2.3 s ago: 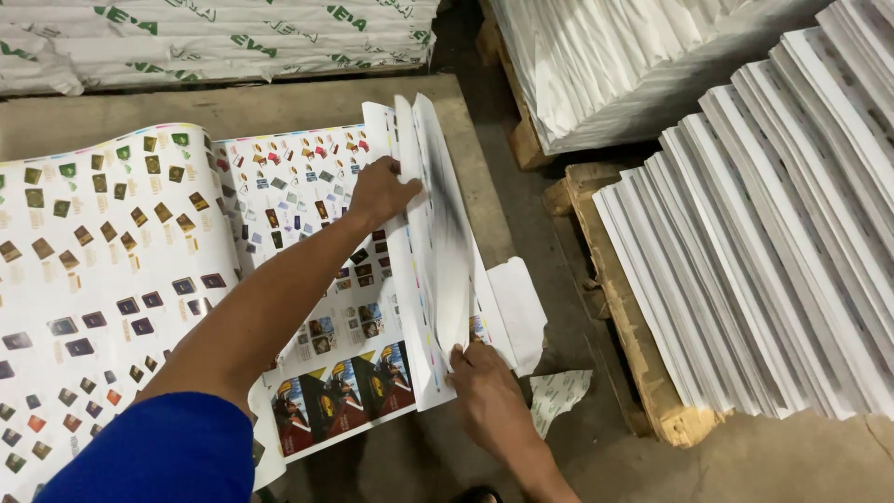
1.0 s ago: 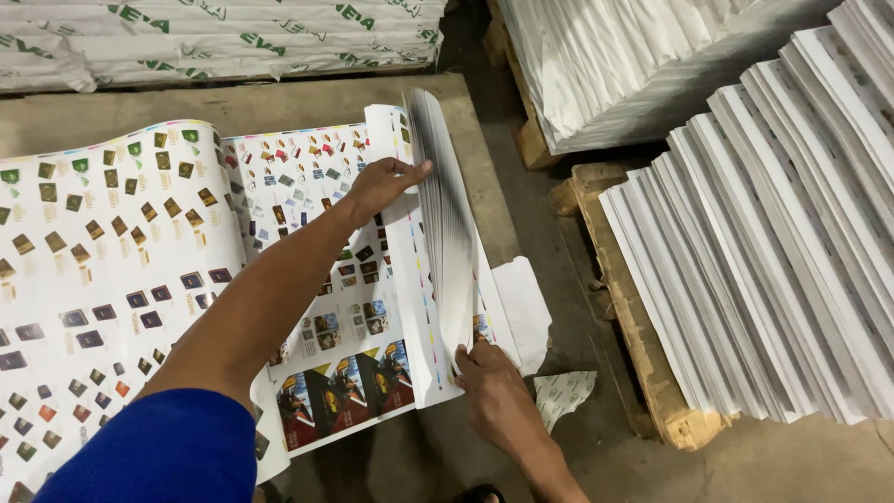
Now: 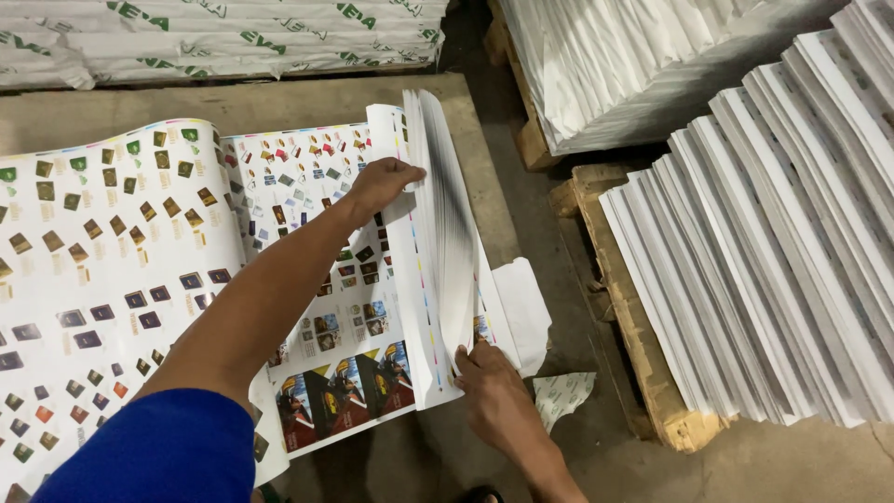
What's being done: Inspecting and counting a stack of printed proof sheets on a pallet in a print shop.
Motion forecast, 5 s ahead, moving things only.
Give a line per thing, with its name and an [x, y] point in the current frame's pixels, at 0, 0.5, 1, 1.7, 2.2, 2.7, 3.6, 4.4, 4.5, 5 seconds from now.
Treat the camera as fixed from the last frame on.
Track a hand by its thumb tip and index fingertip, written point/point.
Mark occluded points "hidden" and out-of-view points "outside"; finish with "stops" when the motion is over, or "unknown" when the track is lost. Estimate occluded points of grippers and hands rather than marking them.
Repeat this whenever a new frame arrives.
left hand: [421, 174]/[413, 185] [425, 192]/[410, 178] [405, 184]/[421, 177] [426, 167]/[411, 186] [425, 172]/[409, 183] [414, 187]/[403, 182] [422, 154]/[414, 179] [427, 169]/[409, 177] [427, 170]/[409, 176] [419, 183]/[402, 168]

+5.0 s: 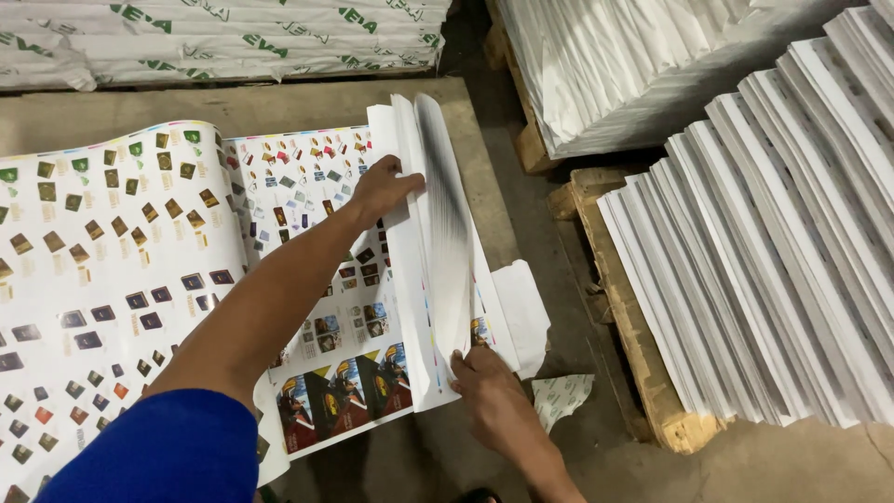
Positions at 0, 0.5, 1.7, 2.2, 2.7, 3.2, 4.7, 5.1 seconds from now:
left hand: [420, 185]/[403, 170] [411, 190]/[385, 129] [424, 157]/[411, 186] [427, 171]/[407, 186] [428, 174]/[407, 185] [427, 178]/[406, 187] [429, 172]/[409, 184] [421, 176]/[408, 178]
right hand: [459, 384]/[451, 362] [483, 362]/[488, 360] [467, 380]/[463, 367] [467, 382]/[464, 363] [467, 381]/[463, 366] [456, 386]/[454, 371] [467, 384]/[460, 367] [462, 379]/[463, 372]

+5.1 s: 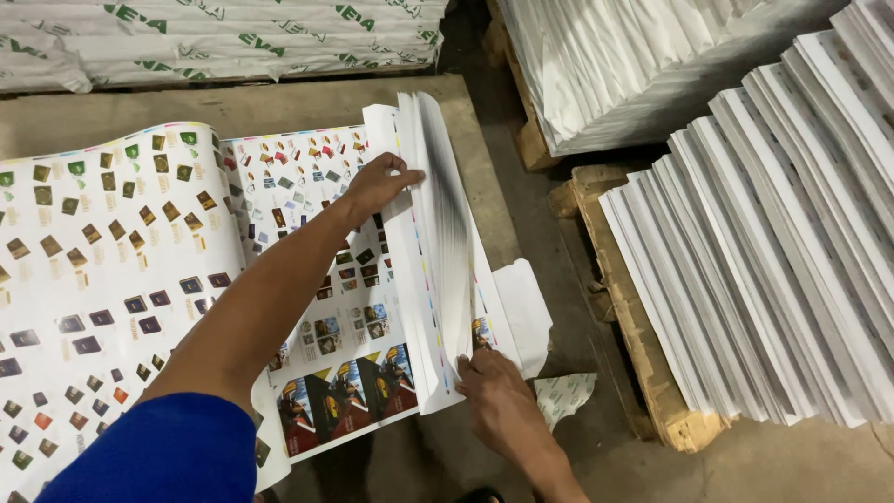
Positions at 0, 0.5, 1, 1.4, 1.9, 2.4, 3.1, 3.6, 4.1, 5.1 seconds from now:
left hand: [418, 176]/[405, 178] [407, 184]/[388, 168] [393, 180]/[411, 181] [422, 163]/[406, 188] [426, 175]/[403, 187] [428, 176]/[405, 187] [416, 178]/[406, 180] [409, 179]/[391, 170] [400, 145]/[412, 183] [427, 173]/[405, 179]
right hand: [461, 380]/[461, 373] [462, 352]/[491, 378] [459, 384]/[457, 370] [456, 385]/[456, 370] [459, 383]/[457, 373] [459, 384]/[457, 367] [454, 388]/[451, 374] [469, 352]/[492, 370] [463, 388]/[455, 375] [468, 389]/[457, 382]

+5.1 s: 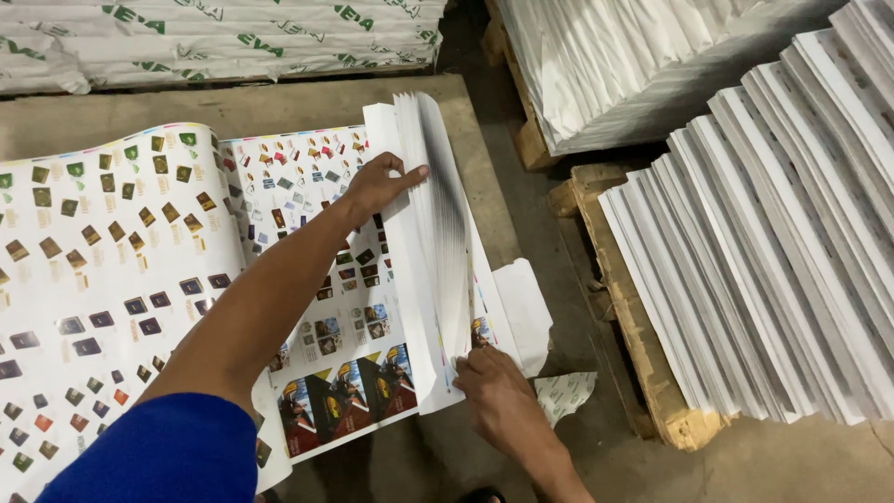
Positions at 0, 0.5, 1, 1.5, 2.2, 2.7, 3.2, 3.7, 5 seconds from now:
left hand: [426, 173]/[404, 179] [411, 184]/[395, 175] [398, 153]/[412, 178] [426, 170]/[406, 183] [419, 175]/[405, 174] [409, 173]/[397, 172] [401, 148]/[410, 173] [425, 167]/[400, 181] [401, 179]/[411, 153]
right hand: [467, 389]/[456, 383] [449, 363]/[476, 376] [463, 388]/[453, 377] [456, 381]/[452, 371] [457, 384]/[453, 375] [458, 353]/[485, 378] [457, 385]/[454, 377] [459, 386]/[453, 378] [474, 381]/[469, 384]

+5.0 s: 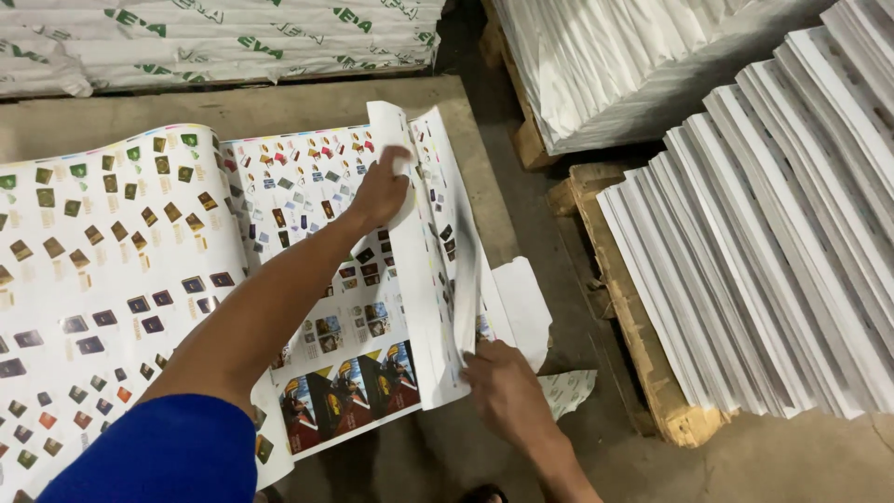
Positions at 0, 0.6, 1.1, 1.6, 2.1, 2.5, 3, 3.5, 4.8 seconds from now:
left hand: [400, 181]/[409, 156] [422, 169]/[401, 185] [421, 173]/[398, 183] [406, 181]/[398, 184] [397, 165]/[410, 176] [420, 162]/[406, 188] [424, 175]/[401, 186] [420, 180]/[402, 183] [420, 160]/[401, 187]
right hand: [473, 382]/[468, 386] [457, 389]/[452, 378] [457, 388]/[450, 377] [451, 371]/[466, 366] [455, 384]/[453, 378] [459, 390]/[455, 388] [457, 388]/[454, 386] stops

